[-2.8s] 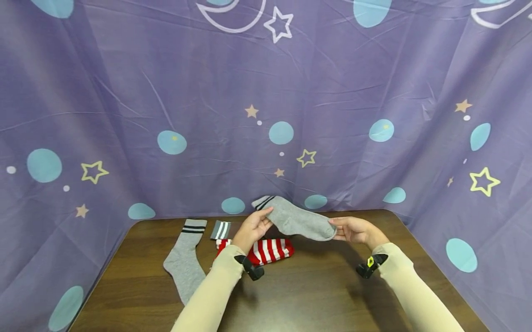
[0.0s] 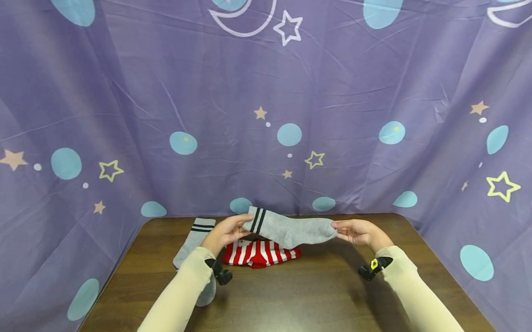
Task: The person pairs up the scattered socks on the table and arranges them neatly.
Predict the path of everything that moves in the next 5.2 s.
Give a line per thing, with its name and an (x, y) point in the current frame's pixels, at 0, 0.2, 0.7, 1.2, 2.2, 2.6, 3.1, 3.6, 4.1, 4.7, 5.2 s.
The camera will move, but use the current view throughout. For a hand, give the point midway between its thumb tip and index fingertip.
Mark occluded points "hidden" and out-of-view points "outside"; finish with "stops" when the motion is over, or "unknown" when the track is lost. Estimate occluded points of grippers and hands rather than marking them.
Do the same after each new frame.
gray sock with black stripes: (290, 231) (288, 230) (286, 230) (281, 230) (275, 240) (273, 246) (272, 251) (271, 262) (270, 270) (270, 276) (269, 276)
left hand: (246, 217) (245, 216) (243, 217) (238, 218) (228, 228) (226, 233) (223, 239) (218, 250) (218, 258) (220, 262) (219, 264)
right hand: (327, 225) (326, 223) (325, 222) (320, 224) (311, 230) (309, 233) (308, 238) (307, 244) (306, 251) (304, 256) (303, 259)

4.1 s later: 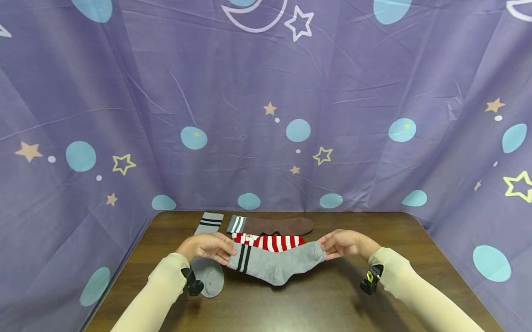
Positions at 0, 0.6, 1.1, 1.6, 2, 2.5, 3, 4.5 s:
gray sock with black stripes: (277, 265) (277, 270) (276, 271) (275, 272) (274, 275) (273, 275) (273, 275) (273, 270)
right hand: (313, 248) (311, 253) (309, 256) (307, 257) (307, 260) (306, 261) (306, 261) (304, 252)

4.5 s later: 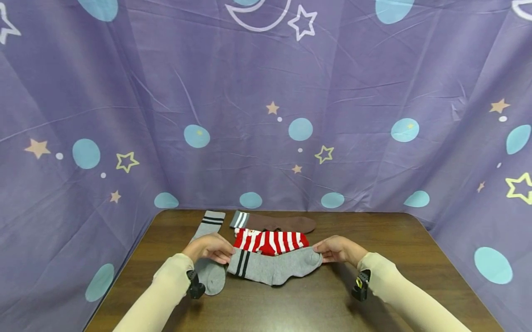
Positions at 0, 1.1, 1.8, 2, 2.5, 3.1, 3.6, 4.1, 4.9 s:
gray sock with black stripes: (274, 268) (275, 271) (276, 270) (276, 271) (273, 270) (270, 270) (268, 268) (268, 269) (260, 260)
left hand: (229, 253) (228, 265) (229, 262) (229, 262) (228, 263) (227, 262) (227, 262) (226, 260) (205, 227)
right hand: (305, 251) (308, 257) (309, 257) (309, 257) (310, 259) (311, 259) (311, 258) (310, 245) (271, 226)

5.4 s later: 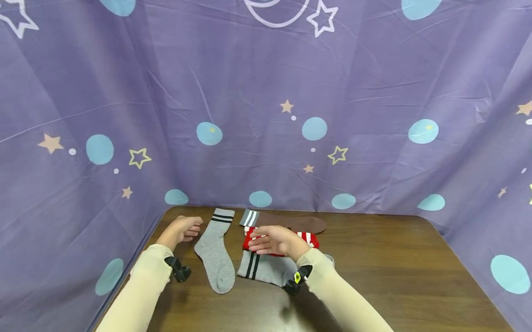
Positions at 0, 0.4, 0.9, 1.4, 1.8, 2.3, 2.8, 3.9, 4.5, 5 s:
left hand: (195, 224) (189, 227) (191, 229) (193, 233) (193, 235) (194, 236) (196, 237) (203, 239) (198, 241) (208, 241)
right hand: (247, 234) (233, 242) (229, 246) (224, 248) (220, 251) (216, 255) (211, 263) (208, 271) (216, 268) (220, 267)

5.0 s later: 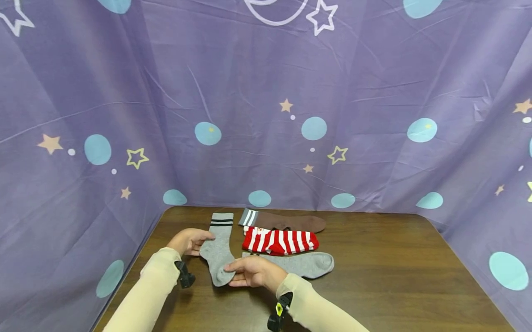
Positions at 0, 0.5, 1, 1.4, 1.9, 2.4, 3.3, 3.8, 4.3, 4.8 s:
gray sock with black stripes: (216, 251) (220, 249) (220, 248) (220, 246) (224, 244) (227, 242) (228, 242) (227, 242) stops
left hand: (207, 241) (212, 239) (208, 234) (205, 233) (207, 229) (207, 231) (204, 225) (201, 224) stops
right hand: (220, 267) (227, 267) (231, 265) (237, 261) (240, 258) (251, 252) (254, 250) (253, 249) (251, 248) (249, 248)

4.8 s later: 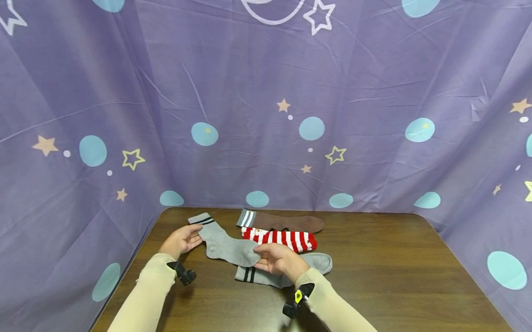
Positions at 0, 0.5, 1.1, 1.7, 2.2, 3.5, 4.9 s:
gray sock with black stripes: (221, 244) (222, 244) (221, 243) (225, 239) (230, 239) (249, 242) (281, 252)
left hand: (196, 227) (198, 224) (194, 223) (193, 224) (194, 227) (213, 226) (230, 244)
right hand: (247, 249) (245, 248) (246, 246) (256, 240) (264, 235) (278, 225) (313, 230)

